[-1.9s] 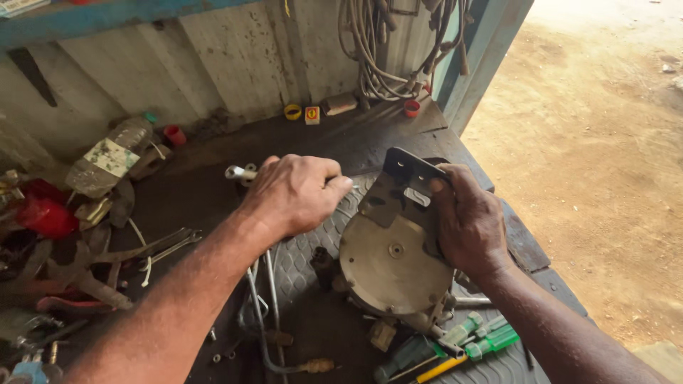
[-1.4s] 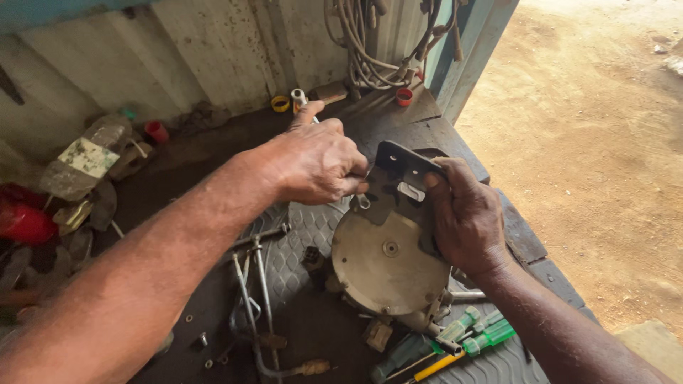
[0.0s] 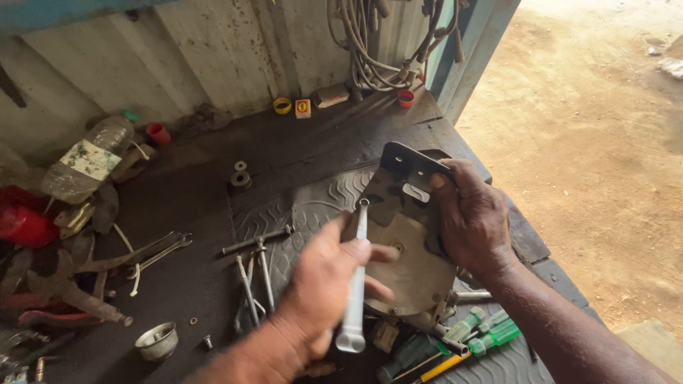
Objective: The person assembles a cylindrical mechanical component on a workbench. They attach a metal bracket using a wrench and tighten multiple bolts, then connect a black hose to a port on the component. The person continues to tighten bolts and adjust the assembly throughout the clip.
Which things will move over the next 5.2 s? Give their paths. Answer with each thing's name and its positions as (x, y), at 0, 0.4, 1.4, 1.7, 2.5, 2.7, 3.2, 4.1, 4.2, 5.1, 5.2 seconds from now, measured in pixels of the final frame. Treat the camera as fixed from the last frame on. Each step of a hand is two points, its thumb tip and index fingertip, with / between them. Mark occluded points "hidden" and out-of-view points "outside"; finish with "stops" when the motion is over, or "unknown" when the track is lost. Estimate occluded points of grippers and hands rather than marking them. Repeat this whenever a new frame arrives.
silver ring wrench: (357, 272) (395, 265) (522, 345) (534, 370) stops
black metal bracket: (409, 190) (426, 198) stops
cylindrical metal component: (406, 267) (409, 248) (408, 271) stops
small metal nut: hidden (382, 197) (370, 205) hidden hidden hidden hidden hidden hidden hidden hidden
left hand: (361, 242)/(367, 214) (394, 258)/(378, 223) (371, 207)/(371, 200) (385, 205)/(360, 207) (365, 205)/(362, 202) (360, 202)/(349, 205) (365, 208)/(369, 201) (382, 208)/(377, 197) (384, 206)/(373, 199) (381, 202)/(362, 203) (383, 203)/(359, 201)
right hand: (437, 178)/(436, 169) (399, 303)/(407, 241) (523, 358)/(521, 329) (481, 383)/(467, 359) outside outside outside (576, 344)/(579, 331) (576, 347)/(579, 335) (563, 301)/(566, 286) (507, 256)/(512, 227)

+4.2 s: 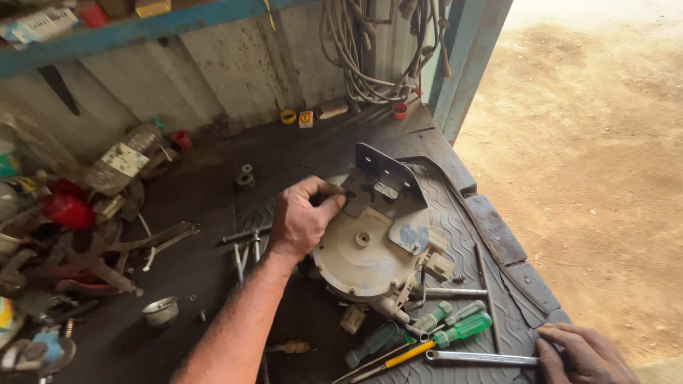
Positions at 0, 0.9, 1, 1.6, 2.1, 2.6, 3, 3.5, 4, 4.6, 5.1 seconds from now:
black metal bracket: (385, 192) (385, 192) (385, 192) (384, 187) (429, 199) (436, 203) stops
cylindrical metal component: (365, 254) (365, 254) (365, 254) (365, 254) (365, 254) (365, 254) (365, 254) (365, 245) (373, 243) (347, 239) (325, 273)
left hand: (346, 198)/(339, 193) (346, 196)/(332, 198) (349, 197)/(330, 196) (338, 180)/(326, 190) (265, 203)/(272, 197) (201, 299)/(212, 290) (285, 275)/(281, 264) (423, 257)/(414, 247) (425, 246)/(414, 244) (332, 199)/(332, 201) (283, 255)/(292, 243)
right hand: (543, 342)/(545, 330) (501, 284)/(504, 270) (451, 242)/(458, 218) (399, 176)/(399, 177) (442, 195)/(448, 188) (478, 227)/(488, 206) (486, 288)/(493, 273) (491, 281)/(494, 266) (499, 282)/(494, 271) (391, 247)/(381, 194) (297, 263)/(290, 231)

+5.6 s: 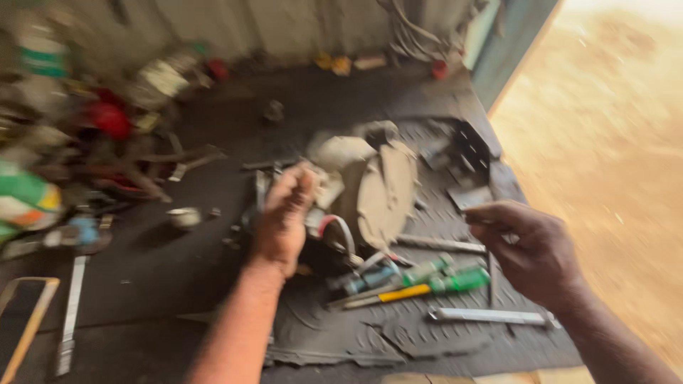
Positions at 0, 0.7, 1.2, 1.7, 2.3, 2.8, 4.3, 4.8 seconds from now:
silver ring wrench: (491, 316) (455, 314) (390, 269) (367, 236) (367, 235) (357, 244) (404, 212) (420, 158)
cylindrical metal component: (361, 194) (348, 192) (342, 189) (352, 178) (346, 178) (352, 189) stops
left hand: (303, 175)/(313, 163) (295, 182)/(303, 164) (332, 172)/(306, 138) (344, 162)/(338, 143) (345, 162)/(338, 143) (376, 172)/(345, 139) (372, 180)/(349, 141) (380, 181)/(354, 141)
right hand: (473, 227)/(466, 212) (462, 326)/(465, 315) (393, 248)/(381, 245) (368, 215)/(362, 220) (372, 215)/(365, 215) (361, 227)/(348, 235) (402, 223)/(416, 163) (439, 150)/(456, 132)

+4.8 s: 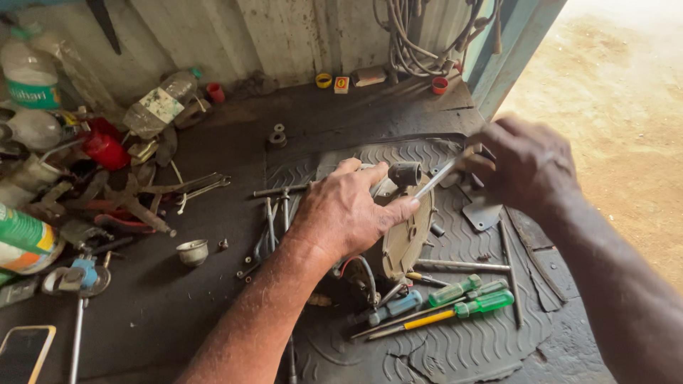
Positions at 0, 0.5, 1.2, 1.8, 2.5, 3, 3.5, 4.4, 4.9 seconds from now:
silver ring wrench: (438, 178) (440, 156) (454, 177) (445, 168) (437, 180) (434, 184) (366, 324) (553, 259) (483, 273)
cylindrical metal component: (386, 224) (388, 225) (376, 221) (383, 229) (380, 226) (385, 228) (387, 222) (407, 222) (445, 194)
green screwdriver with yellow shaft: (460, 310) (460, 310) (460, 310) (460, 310) (460, 310) (460, 310) (460, 310) (460, 310) (389, 285)
pale green screwdriver: (452, 291) (452, 291) (452, 291) (452, 291) (452, 291) (452, 291) (452, 291) (452, 291) (347, 253)
T-handle socket wrench: (461, 266) (461, 266) (461, 266) (461, 266) (461, 266) (461, 266) (461, 266) (461, 266) (481, 295)
left hand: (415, 210)/(380, 168) (418, 231)/(381, 164) (367, 247)/(353, 172) (396, 258)/(371, 182) (393, 290)/(375, 189) (402, 248)/(380, 188) (391, 225)/(382, 186) (390, 203)/(369, 182) (466, 137)/(442, 129)
right hand: (460, 171)/(477, 152) (478, 126)/(485, 89) (485, 120)/(431, 136) (473, 107)/(448, 117) (459, 121)/(437, 130) (451, 124)/(429, 130) (314, 350)/(357, 315) (466, 322)/(452, 251) (408, 302)/(399, 284)

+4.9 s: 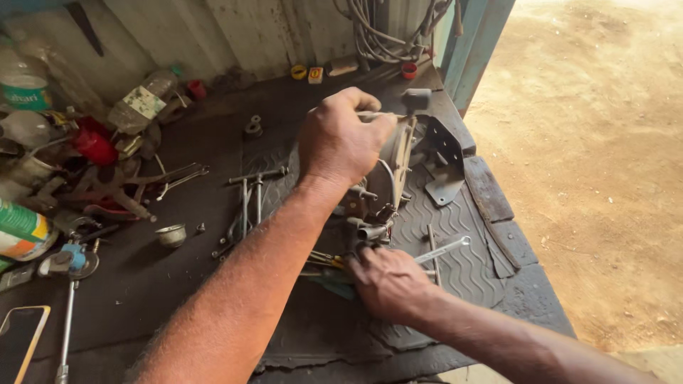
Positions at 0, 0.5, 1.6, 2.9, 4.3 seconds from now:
silver ring wrench: (435, 253) (324, 254) (524, 258) (499, 252) (509, 261)
cylindrical metal component: (379, 171) (376, 169) (374, 191) (358, 194) (356, 207)
green screwdriver with yellow shaft: (336, 261) hidden (257, 235) stops
pale green screwdriver: (303, 232) (234, 210) stops
blue-handled screwdriver: (336, 282) (282, 294) stops
T-handle socket wrench: (425, 271) (243, 185) (258, 189) stops
left hand: (391, 115)/(374, 109) (381, 122)/(370, 123) (387, 184)/(369, 172) (370, 184)/(342, 172) (224, 266)/(213, 247)
right hand: (362, 281)/(356, 264) (238, 244)/(251, 226) (435, 243)/(428, 227) (471, 198)/(450, 195) (484, 256)/(475, 257)

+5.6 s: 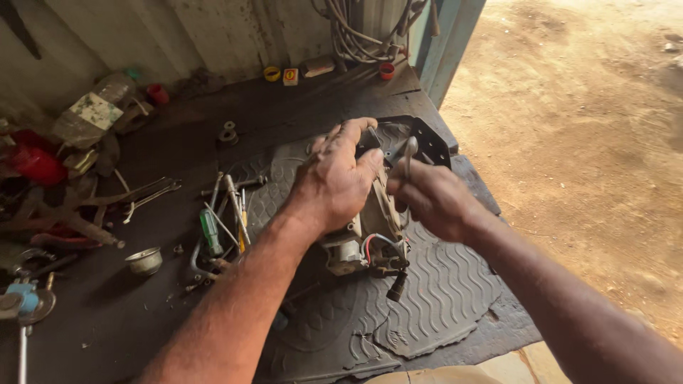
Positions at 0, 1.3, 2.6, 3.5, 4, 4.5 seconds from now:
silver ring wrench: (409, 176) (485, 257) (400, 142) (478, 276) (419, 153) (405, 207)
left hand: (375, 154)/(366, 122) (394, 138)/(384, 132) (395, 112)/(386, 129) (388, 111)/(391, 118) (389, 117)/(387, 129) (398, 119)/(395, 137)
right hand: (394, 187)/(395, 191) (466, 249)/(460, 247) (393, 155)/(393, 164) (458, 260)/(447, 259) (406, 135)/(403, 154) (399, 184)/(401, 190)

